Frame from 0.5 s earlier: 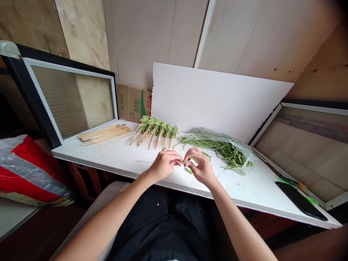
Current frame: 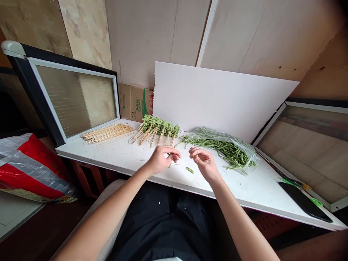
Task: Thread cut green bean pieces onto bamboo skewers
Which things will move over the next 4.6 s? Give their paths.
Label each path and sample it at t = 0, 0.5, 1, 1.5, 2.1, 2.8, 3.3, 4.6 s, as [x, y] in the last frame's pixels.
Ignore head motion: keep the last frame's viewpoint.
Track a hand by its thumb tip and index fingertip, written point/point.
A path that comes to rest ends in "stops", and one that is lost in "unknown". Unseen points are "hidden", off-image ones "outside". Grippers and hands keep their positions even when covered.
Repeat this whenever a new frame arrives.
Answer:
green bean pod: [169, 154] [168, 155] [175, 160] [181, 156] [181, 162] [179, 155] [181, 161] [170, 154]
short green bean piece: [196, 157] [191, 168] [191, 169] [191, 169] hidden hidden hidden hidden
left hand: [177, 155]/[181, 158] [179, 156]/[180, 156] [179, 161]/[185, 152] [179, 156]/[179, 157] [180, 158]/[180, 163] [183, 158]/[183, 157] [178, 157]/[181, 164] [175, 147]/[170, 149]
right hand: [194, 155]/[191, 157] [188, 163]/[191, 168] [184, 160]/[183, 164] [186, 156]/[186, 157] [183, 160]/[184, 162] [187, 156]/[185, 155] [184, 158]/[184, 161] [191, 159]/[194, 169]

